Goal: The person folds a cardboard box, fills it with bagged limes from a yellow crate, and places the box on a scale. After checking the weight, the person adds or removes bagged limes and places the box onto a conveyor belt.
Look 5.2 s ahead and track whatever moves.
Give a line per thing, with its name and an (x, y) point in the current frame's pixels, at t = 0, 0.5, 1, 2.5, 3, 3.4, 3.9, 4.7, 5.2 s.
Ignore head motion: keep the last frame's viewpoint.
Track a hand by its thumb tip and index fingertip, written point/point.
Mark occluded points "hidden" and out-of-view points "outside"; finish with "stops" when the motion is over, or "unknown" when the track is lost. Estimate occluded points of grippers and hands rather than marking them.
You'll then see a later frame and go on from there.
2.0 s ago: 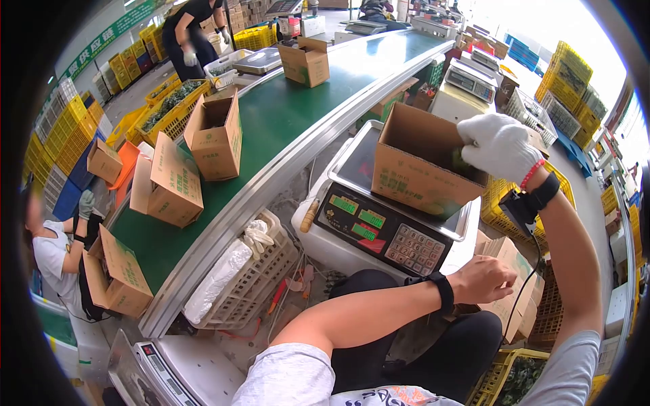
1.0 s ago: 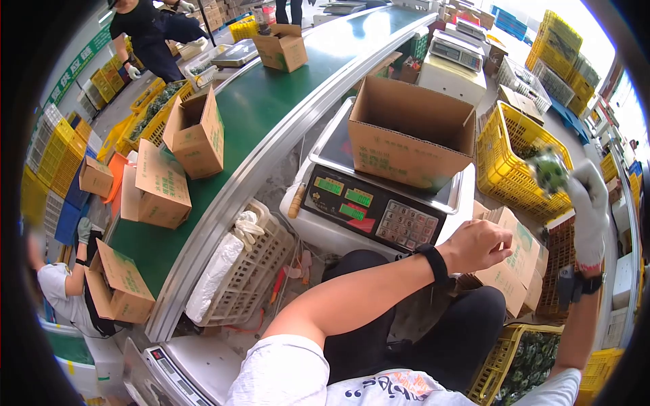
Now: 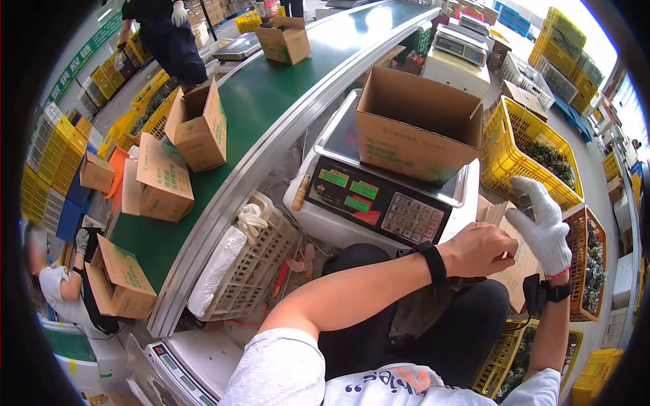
cardboard box with green print: (418, 127) (418, 127) (416, 127) (238, 93) (245, 100) stops
cardboard box with green print: (511, 259) (511, 259) (511, 259) (511, 259) (537, 255) (529, 252) (561, 236) (548, 273) (544, 269)
left hand: (509, 262)/(504, 257) (350, 90)/(355, 93) (378, 114)/(385, 121) (230, 88)/(237, 105) (495, 217)/(495, 205) (513, 271)/(496, 239) (540, 232)/(511, 192) (537, 267)/(534, 203) (541, 265)/(540, 219)
right hand: (513, 212)/(517, 182) (460, 166)/(482, 115) (449, 154)/(451, 138) (542, 291)/(548, 285) (523, 280)/(531, 286) (521, 280)/(534, 282) (576, 270)/(591, 238) (572, 245)/(571, 235) (555, 244)/(556, 237)

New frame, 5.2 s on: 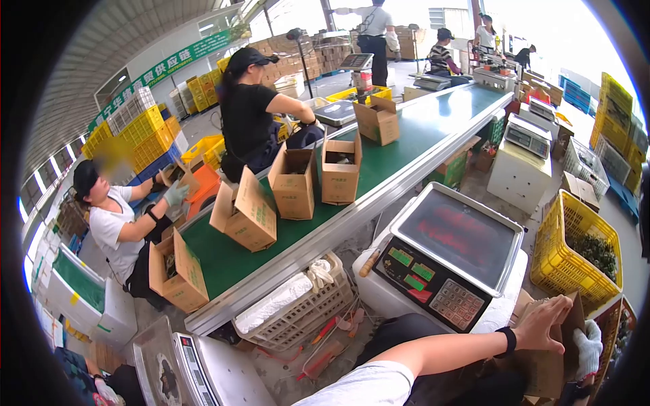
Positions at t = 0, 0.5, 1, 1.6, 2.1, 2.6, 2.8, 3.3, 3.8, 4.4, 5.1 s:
cardboard box with green print: (548, 345) (554, 342) (552, 348) (552, 363) (577, 400) hidden hidden hidden hidden (579, 319) (482, 215)
left hand: (557, 351)/(564, 309) (555, 336)/(540, 328) (552, 333)/(564, 302) (531, 368)/(571, 348) unknown
right hand: (578, 334)/(580, 326) (587, 349)/(588, 335) (569, 360)/(575, 342) (562, 366)/(576, 349) unknown

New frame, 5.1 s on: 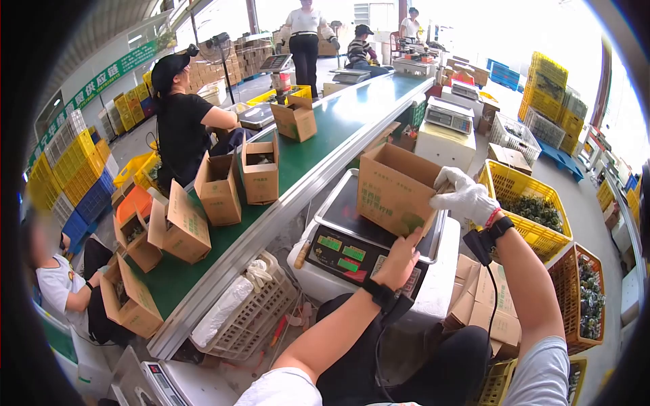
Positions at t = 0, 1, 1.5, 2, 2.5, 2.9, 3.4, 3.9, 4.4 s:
bagged limes: hidden hidden hidden hidden (566, 333) (437, 146) (454, 150) (457, 154) (469, 159)
left hand: (414, 228)/(418, 234) (473, 227)/(460, 191) (492, 277)/(501, 259) unknown
right hand: (435, 203)/(441, 190) (523, 382)/(542, 383) (518, 379)/(533, 379) unknown

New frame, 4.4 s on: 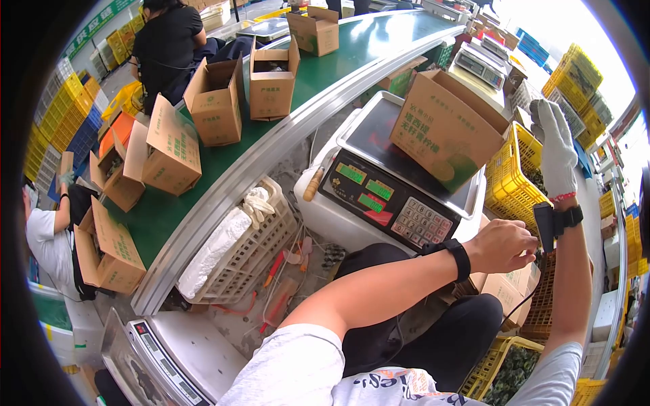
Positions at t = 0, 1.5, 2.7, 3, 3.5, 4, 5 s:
cardboard box with green print: (448, 130) (440, 133) (444, 137) (447, 146) (287, 178) (155, 157) (546, 133)
cardboard box with green print: (511, 287) (511, 287) (511, 287) (511, 287) hidden hidden (511, 270)
bagged limes: hidden hidden hidden (448, 148) (296, 182) (159, 147) hidden
left hand: (529, 258)/(524, 254) (432, 93)/(422, 95) (410, 105)/(418, 126) (406, 127)/(402, 121) (227, 196)/(252, 179) (124, 165)/(140, 163) (510, 275)/(512, 259)
right hand: (544, 127)/(540, 99) (466, 149)/(461, 131) (501, 165)/(500, 146) (492, 179)/(492, 155) (419, 186)/(408, 151) (478, 210)/(465, 199) (521, 285)/(543, 287)

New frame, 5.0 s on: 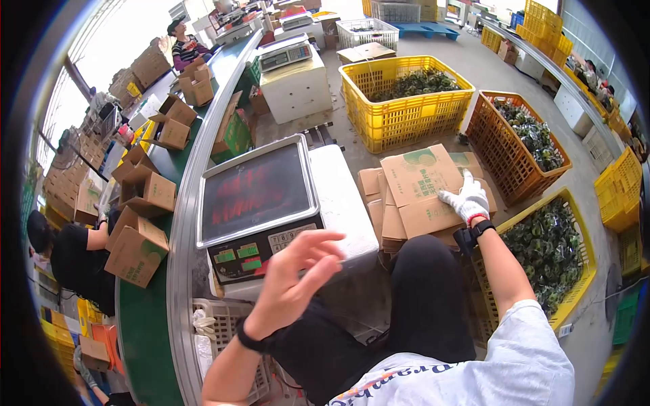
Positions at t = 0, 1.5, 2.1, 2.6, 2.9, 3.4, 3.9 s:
cardboard box with green print: (427, 189) (430, 206) (421, 214) (427, 209) (448, 210) (513, 203) (557, 263)
left hand: (328, 257)/(333, 233) (415, 202)/(405, 183) (408, 213)/(399, 198) (411, 184)/(391, 146) (417, 191)/(417, 164) (417, 200)/(438, 154) (544, 263)/(539, 226)
right hand: (444, 194)/(471, 172) (432, 149)/(436, 149) (447, 190)/(460, 161) (450, 191)/(448, 171) (471, 201)/(460, 186) (545, 274)/(549, 276) (527, 316)/(536, 301)

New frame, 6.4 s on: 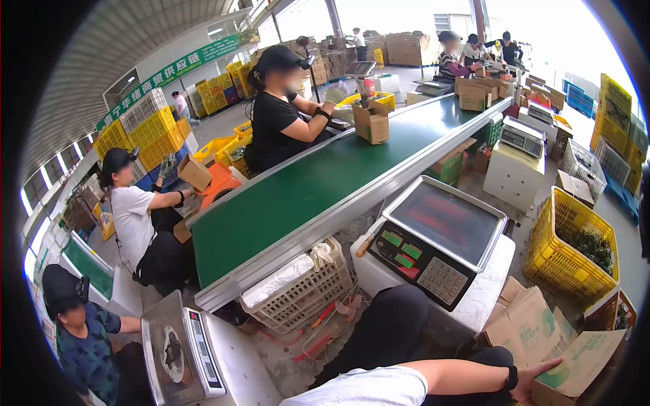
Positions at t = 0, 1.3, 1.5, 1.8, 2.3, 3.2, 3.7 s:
cardboard box with green print: hidden (458, 195) (447, 202) (445, 202) (439, 200) stops

